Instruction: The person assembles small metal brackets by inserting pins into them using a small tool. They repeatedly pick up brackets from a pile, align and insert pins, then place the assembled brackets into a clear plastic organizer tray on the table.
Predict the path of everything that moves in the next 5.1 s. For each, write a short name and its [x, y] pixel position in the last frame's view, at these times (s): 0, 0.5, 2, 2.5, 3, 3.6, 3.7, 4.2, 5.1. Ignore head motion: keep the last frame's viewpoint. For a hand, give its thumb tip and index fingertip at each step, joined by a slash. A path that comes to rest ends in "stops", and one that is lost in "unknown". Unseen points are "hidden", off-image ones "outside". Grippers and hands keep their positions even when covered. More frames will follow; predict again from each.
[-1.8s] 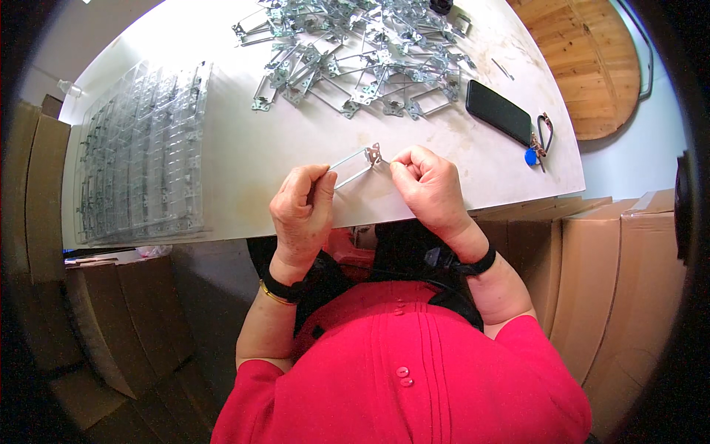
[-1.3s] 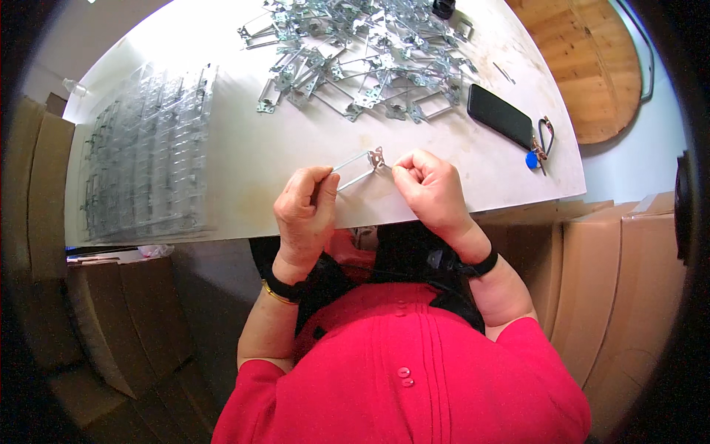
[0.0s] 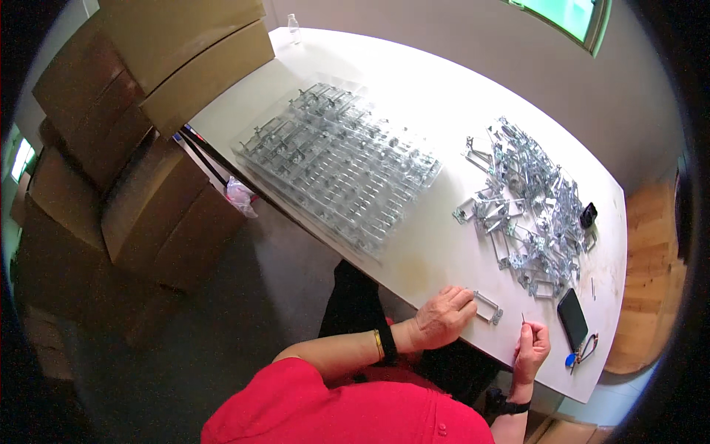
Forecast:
small metal bracket: [484, 307] [488, 310] hidden hidden [340, 97] [336, 95] [337, 96] [336, 99] hidden
left hand: [467, 315]/[468, 309] [471, 318]/[486, 295] [450, 295]/[455, 293] [359, 124]/[356, 123] [334, 109]/[337, 110] [330, 109]/[334, 111] [330, 111]/[334, 113] [333, 119]/[336, 121] [376, 119]/[370, 114]

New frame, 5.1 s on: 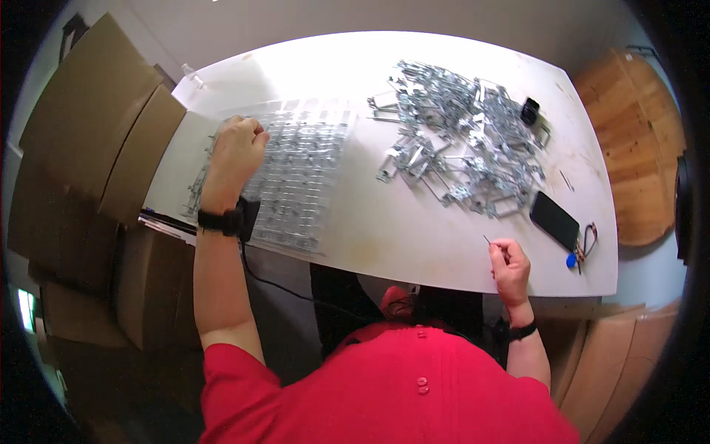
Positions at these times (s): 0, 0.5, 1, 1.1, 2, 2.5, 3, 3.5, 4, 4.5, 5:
thin metal pin tool: [487, 240] [482, 242] [487, 234] [488, 234] [505, 255] [517, 264] [517, 262] [516, 258] stops
small metal bracket: hidden hidden hidden hidden [487, 178] [487, 178] [487, 178] [487, 178] [487, 178] [498, 181] [492, 196]
left hand: [263, 137]/[258, 134] [422, 252]/[416, 222] [431, 250]/[418, 216] [430, 249]/[418, 215] [419, 257]/[412, 222] [420, 240]/[415, 213] [397, 180]/[391, 158] [396, 174]/[389, 167] [489, 195]/[489, 175] [490, 187]/[489, 181] [484, 206]/[481, 203]
right hand: [492, 247]/[491, 248] [488, 249]/[488, 249] [492, 242]/[491, 244] [492, 240]/[492, 243] [511, 263]/[511, 262] [523, 271]/[522, 268] [523, 269]/[522, 267] stops

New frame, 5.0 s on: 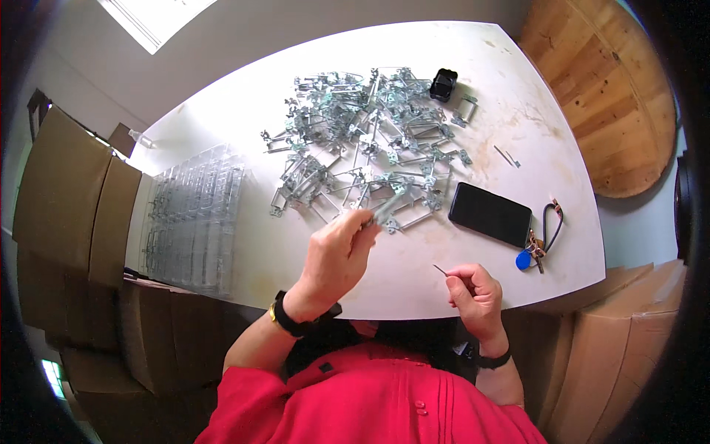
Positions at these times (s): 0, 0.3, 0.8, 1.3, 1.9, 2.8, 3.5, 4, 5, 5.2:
thin metal pin tool: [440, 271] [443, 268] [448, 263] [450, 259] stops
small metal bracket: [384, 210] [361, 266] [352, 266] [350, 268] [349, 262] [350, 275] [361, 280] [361, 281] [363, 282] [366, 290]
left hand: [372, 226]/[369, 223] [338, 269]/[346, 267] [330, 266]/[328, 254] [342, 274]/[334, 257] [349, 284]/[353, 275] [349, 302]/[345, 292] [356, 320]/[355, 297] [356, 320]/[355, 297] [357, 321]/[356, 299] [356, 321]/[356, 304]
right hand: [449, 280]/[449, 277] [451, 277]/[452, 275] [456, 273]/[456, 273] [457, 270]/[457, 268] stops

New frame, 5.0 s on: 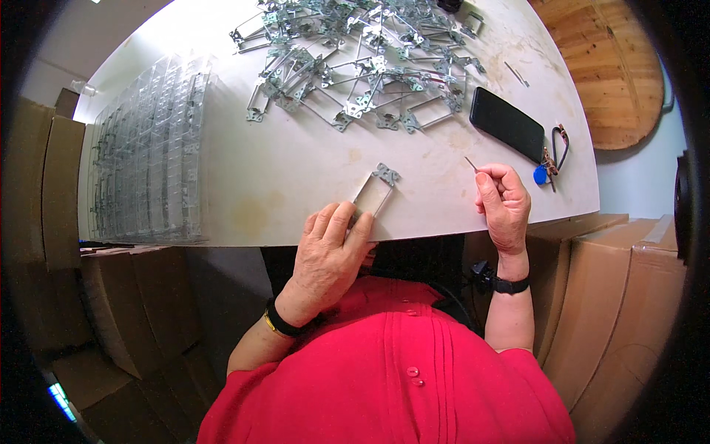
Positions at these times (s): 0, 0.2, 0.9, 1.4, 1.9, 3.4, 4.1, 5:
thin metal pin tool: [472, 164] [471, 165] [469, 164] [431, 182] [422, 181] [413, 189] stops
left hand: [368, 245]/[369, 216] [367, 245]/[371, 223] [357, 206]/[352, 196] [361, 205]/[359, 189] stops
right hand: [479, 176]/[478, 173] [480, 176]/[478, 173] [477, 175]/[477, 173] [441, 195]/[442, 189] [433, 192]/[435, 186] [418, 201]/[420, 189] stops

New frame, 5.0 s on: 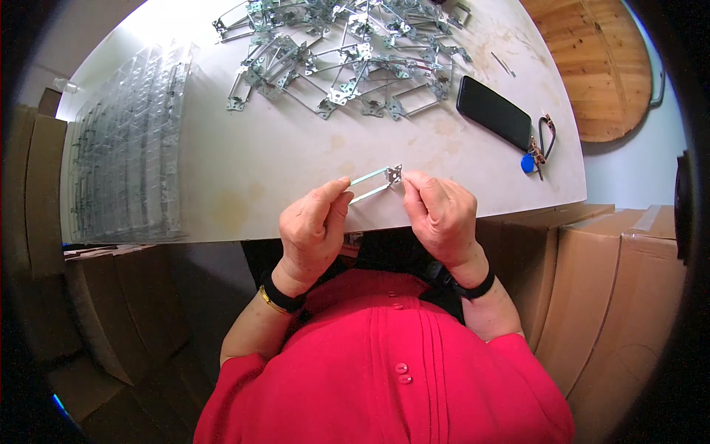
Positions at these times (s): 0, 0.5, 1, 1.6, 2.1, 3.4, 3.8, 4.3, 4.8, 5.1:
right hand: [408, 188]/[411, 177] [414, 192]/[416, 187] [409, 191]/[411, 187] [408, 189]/[411, 185] [418, 191]/[421, 188] [414, 186]/[415, 185] [414, 188]/[416, 189] stops

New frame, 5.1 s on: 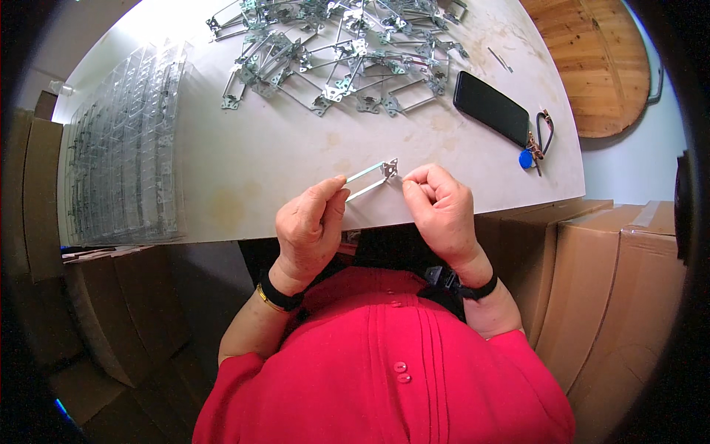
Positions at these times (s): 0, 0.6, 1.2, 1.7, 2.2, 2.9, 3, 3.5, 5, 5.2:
thin metal pin tool: [399, 176] [400, 176] [403, 177] [402, 176] [401, 176] [405, 172] [416, 165] [437, 154] [443, 155] [445, 152]
small metal bracket: [366, 180] [367, 180] [366, 180] [366, 180] [366, 180] [366, 178] [366, 179] [363, 176] [359, 157] [356, 157]
left hand: [343, 192]/[340, 180] [343, 191]/[341, 180] [343, 191]/[340, 179] [344, 191]/[341, 179] [343, 191]/[340, 179] [342, 191]/[340, 177] [342, 192]/[339, 176] [346, 193]/[336, 168] [344, 171]/[328, 149] [341, 169]/[324, 153]
right hand: [409, 184]/[409, 189] [411, 183]/[410, 188] [416, 185]/[416, 190] [413, 185]/[413, 187] [412, 184]/[413, 188] [419, 179]/[419, 181] [428, 174]/[427, 174] [447, 164]/[446, 162] [455, 163]/[451, 162] [457, 161]/[453, 162]

